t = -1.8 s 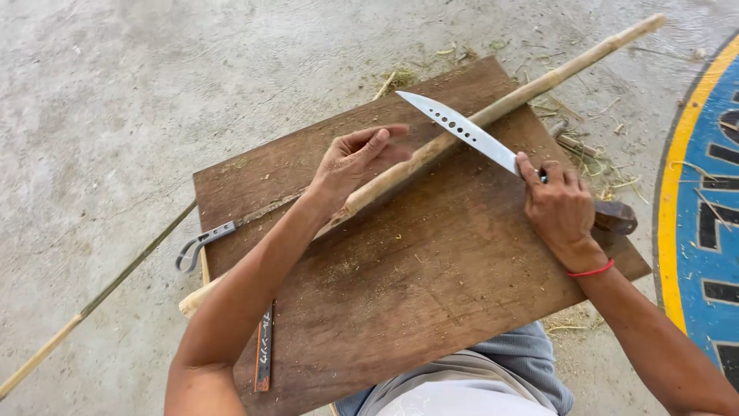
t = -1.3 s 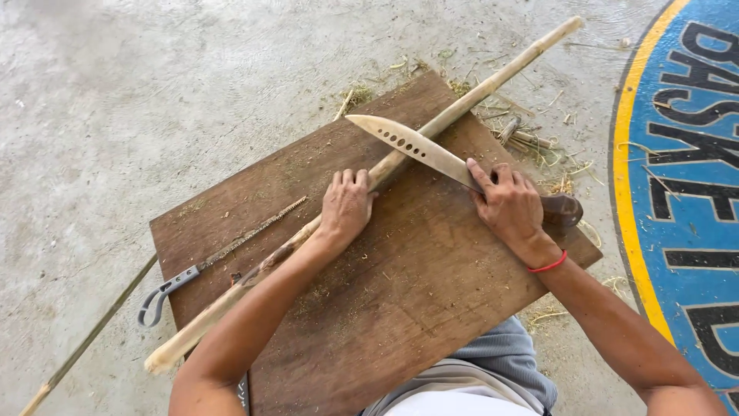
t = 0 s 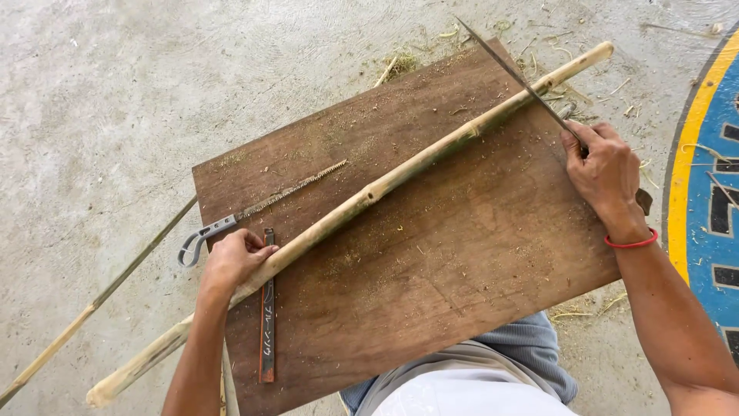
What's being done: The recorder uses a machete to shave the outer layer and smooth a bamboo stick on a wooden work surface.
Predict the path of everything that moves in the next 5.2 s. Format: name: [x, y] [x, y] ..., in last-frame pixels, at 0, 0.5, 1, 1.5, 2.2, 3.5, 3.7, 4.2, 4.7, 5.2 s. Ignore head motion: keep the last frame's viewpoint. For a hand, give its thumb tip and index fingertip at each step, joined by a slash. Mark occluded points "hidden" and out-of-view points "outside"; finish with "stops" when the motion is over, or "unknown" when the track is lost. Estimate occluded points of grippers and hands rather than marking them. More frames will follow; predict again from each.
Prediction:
machete with perforated blade: [543, 103] [545, 112] [532, 131] [575, 78] [559, 97] [548, 120] [549, 115] [547, 107] [539, 114] [566, 112]
thick, partly shaved bamboo stick: [358, 202] [358, 202] [362, 206] [361, 209] [360, 206] [286, 141] [285, 119] [290, 108] [300, 114] [305, 72]
black and orange saw sheath: [268, 306] [267, 270] [273, 245] stops
left hand: [276, 251]/[260, 253] [279, 217]/[272, 217] [346, 242]/[333, 209] [346, 232]/[337, 205] [348, 231]/[335, 203] [160, 165]/[57, 176] [163, 145]/[21, 195] [143, 126]/[9, 160] [66, 143]/[53, 122] [38, 84]/[4, 52]
right hand: [564, 135]/[570, 126] [561, 139]/[566, 129] [553, 151]/[554, 148] [596, 99]/[603, 103] [594, 127]/[589, 122] [569, 145]/[575, 152] [572, 140]/[577, 144] [566, 136]/[572, 143] [565, 137]/[565, 152] [581, 132]/[576, 151]

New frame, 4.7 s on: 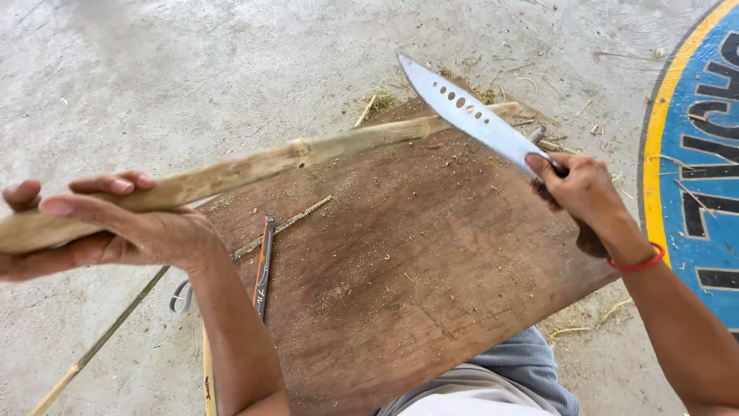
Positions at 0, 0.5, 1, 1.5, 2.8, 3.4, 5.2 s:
machete with perforated blade: [506, 142] [531, 138] [531, 144] [441, 173] [476, 118] [357, 331] [528, 205]
thick, partly shaved bamboo stick: [283, 157] [285, 120] [299, 211] [293, 269] [278, 234] [244, 116] [377, 75]
left hand: [59, 204]/[48, 185] [35, 157]/[4, 128] [339, 163]/[348, 174] [313, 249]/[319, 258] [304, 211]/[311, 211] [291, 91]/[298, 106] [369, 58]/[381, 47]
right hand: [531, 162]/[534, 175] [546, 155]/[546, 173] [552, 161]/[548, 178] [477, 185]/[478, 194] [500, 128]/[509, 129] [372, 315]/[388, 313] [545, 195]/[558, 215]

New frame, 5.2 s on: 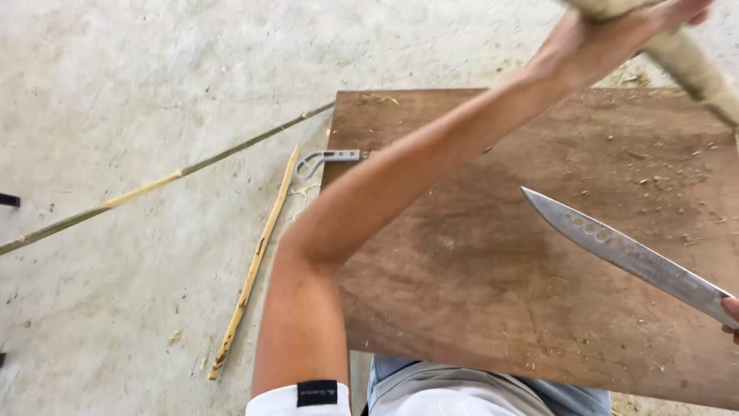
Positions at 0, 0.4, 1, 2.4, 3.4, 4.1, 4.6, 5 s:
machete with perforated blade: [670, 277] [710, 260] outside [687, 175] outside [648, 195] [660, 185] [685, 184]
thick, partly shaved bamboo stick: [664, 40] [403, 152] [472, 187] [463, 220] [457, 224] [453, 210] [457, 212] [450, 214]
left hand: [691, 14]/[691, 7] [511, 134]/[514, 134] [531, 188]/[531, 191] [509, 244]/[502, 233] [509, 242]/[502, 234] [502, 226]/[495, 223] stops
right hand: [703, 281]/[700, 309] outside outside [708, 218]/[705, 233] outside/[738, 236] [689, 237]/[687, 253] [688, 223]/[687, 241] [715, 222]/[715, 244]

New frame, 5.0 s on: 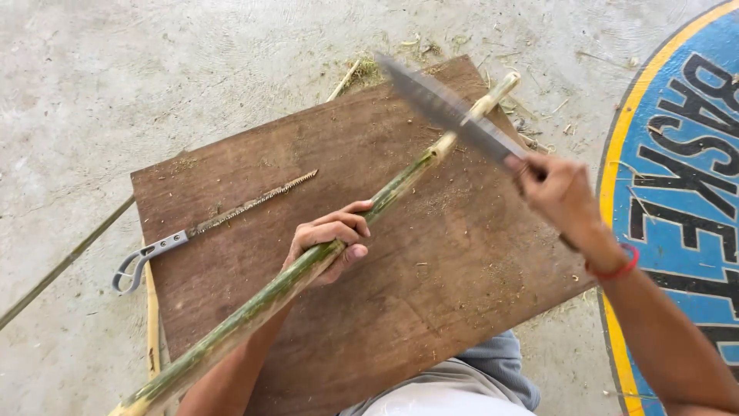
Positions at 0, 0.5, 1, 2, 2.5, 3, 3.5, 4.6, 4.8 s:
machete with perforated blade: [483, 135] [456, 159] [460, 152] [516, 126] [525, 115] [513, 107] [484, 119] [451, 147] [512, 102]
thick, partly shaved bamboo stick: [316, 259] [316, 251] [307, 245] [305, 242] [306, 249] [300, 248] [312, 256] [316, 268] [317, 272]
left hand: [368, 245]/[360, 243] [360, 237]/[355, 235] [346, 228]/[348, 225] [342, 219]/[347, 219] [353, 234]/[350, 234] [349, 233]/[347, 232] [362, 242]/[356, 240] [369, 261]/[359, 256] [372, 265]/[362, 258]
right hand: [513, 157]/[522, 171] [499, 173]/[507, 187] [497, 174]/[501, 188] [529, 151]/[534, 171] [537, 141]/[543, 158] [527, 138]/[533, 153] [506, 150]/[507, 163] [483, 167]/[485, 174] [523, 126]/[529, 145]

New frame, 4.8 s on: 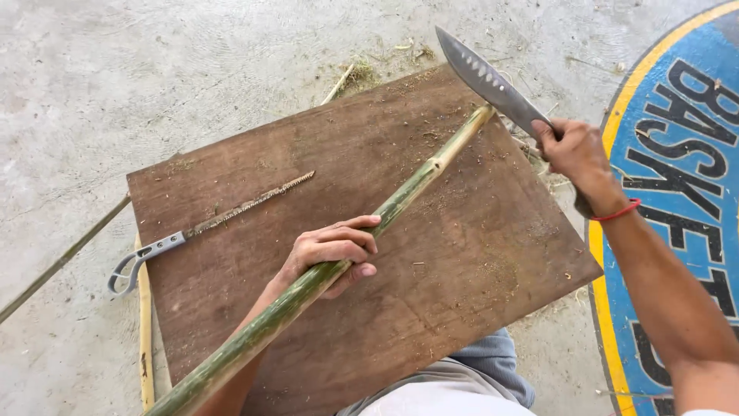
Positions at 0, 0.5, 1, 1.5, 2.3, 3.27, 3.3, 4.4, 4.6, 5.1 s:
machete with perforated blade: [514, 107] [512, 108] [487, 120] [508, 117] [469, 153] [493, 146] [507, 139] [503, 103] [448, 135] [452, 124]
thick, partly shaved bamboo stick: [320, 277] [322, 277] [333, 287] [329, 262] [303, 282] [307, 271] [307, 268] [295, 264] stops
left hand: [375, 271]/[366, 263] [375, 270]/[365, 264] [387, 281]/[377, 273] [366, 266]/[356, 236] [354, 277]/[348, 273] [355, 252]/[352, 254] [354, 250]/[352, 253] [341, 239]/[340, 241] stops
right hand: [524, 132]/[529, 150] [527, 130]/[533, 146] [512, 143]/[520, 158] [528, 133]/[528, 148] [497, 178]/[493, 183] [515, 166]/[517, 180] [522, 160]/[522, 176] [517, 126]/[518, 146] [487, 155]/[487, 161] [483, 149]/[483, 157]

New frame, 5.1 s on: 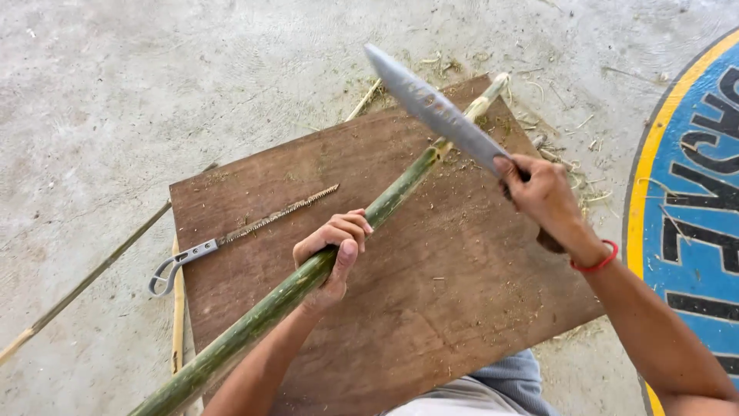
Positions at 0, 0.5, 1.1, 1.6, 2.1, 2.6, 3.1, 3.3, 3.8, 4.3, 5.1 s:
machete with perforated blade: [471, 140] [480, 114] [505, 109] [488, 127] [473, 128] [474, 128] [477, 145] [488, 132] [512, 121] [517, 119] [524, 129]
thick, partly shaved bamboo stick: [316, 268] [317, 276] [298, 267] [294, 274] [328, 303] [321, 297] [322, 309] [318, 304] [299, 277] [287, 262] [270, 258]
left hand: [356, 246]/[358, 251] [360, 254]/[361, 254] [339, 241]/[344, 247] [337, 258]/[340, 260] [390, 297]/[377, 291] [378, 289]/[368, 286] [378, 297]/[370, 291] [377, 297]/[369, 289] [348, 259]/[345, 263] [331, 241]/[336, 248] [307, 226]/[318, 232]
right hand: [502, 164]/[502, 173] [501, 139]/[501, 151] [519, 131]/[521, 152] [508, 152]/[506, 165] [498, 160]/[501, 174] [503, 159]/[499, 170] [505, 157]/[507, 174] [511, 153]/[512, 165] [521, 141]/[524, 162] [531, 146]/[534, 166] [536, 155]/[536, 172]

